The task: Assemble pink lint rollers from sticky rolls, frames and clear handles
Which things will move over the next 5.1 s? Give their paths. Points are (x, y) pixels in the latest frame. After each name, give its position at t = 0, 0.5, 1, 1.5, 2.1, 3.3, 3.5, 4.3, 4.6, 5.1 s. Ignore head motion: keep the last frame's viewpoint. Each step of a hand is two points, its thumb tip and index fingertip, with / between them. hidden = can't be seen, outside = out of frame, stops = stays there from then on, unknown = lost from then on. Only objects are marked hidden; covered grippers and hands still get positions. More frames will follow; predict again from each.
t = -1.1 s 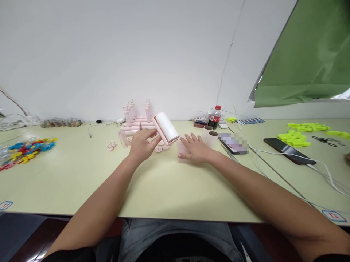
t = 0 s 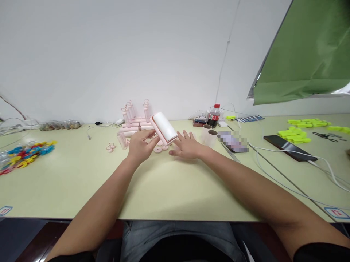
pink lint roller with white roll and clear handle: (164, 129) (163, 129) (165, 131) (182, 141) (179, 149) (179, 148) stops
left hand: (159, 136)/(160, 133) (159, 136)/(159, 133) (160, 138)/(161, 135) (174, 149)/(167, 139) (174, 145)/(165, 143) (173, 143)/(172, 138) (171, 142)/(171, 136) (169, 140)/(169, 133) stops
right hand: (168, 153)/(169, 138) (174, 152)/(174, 138) (175, 148)/(174, 134) (183, 147)/(182, 144) (187, 143)/(185, 147) (186, 143)/(184, 144) (184, 145)/(182, 144) (181, 150)/(180, 145) (181, 150)/(180, 144) (182, 150)/(181, 143)

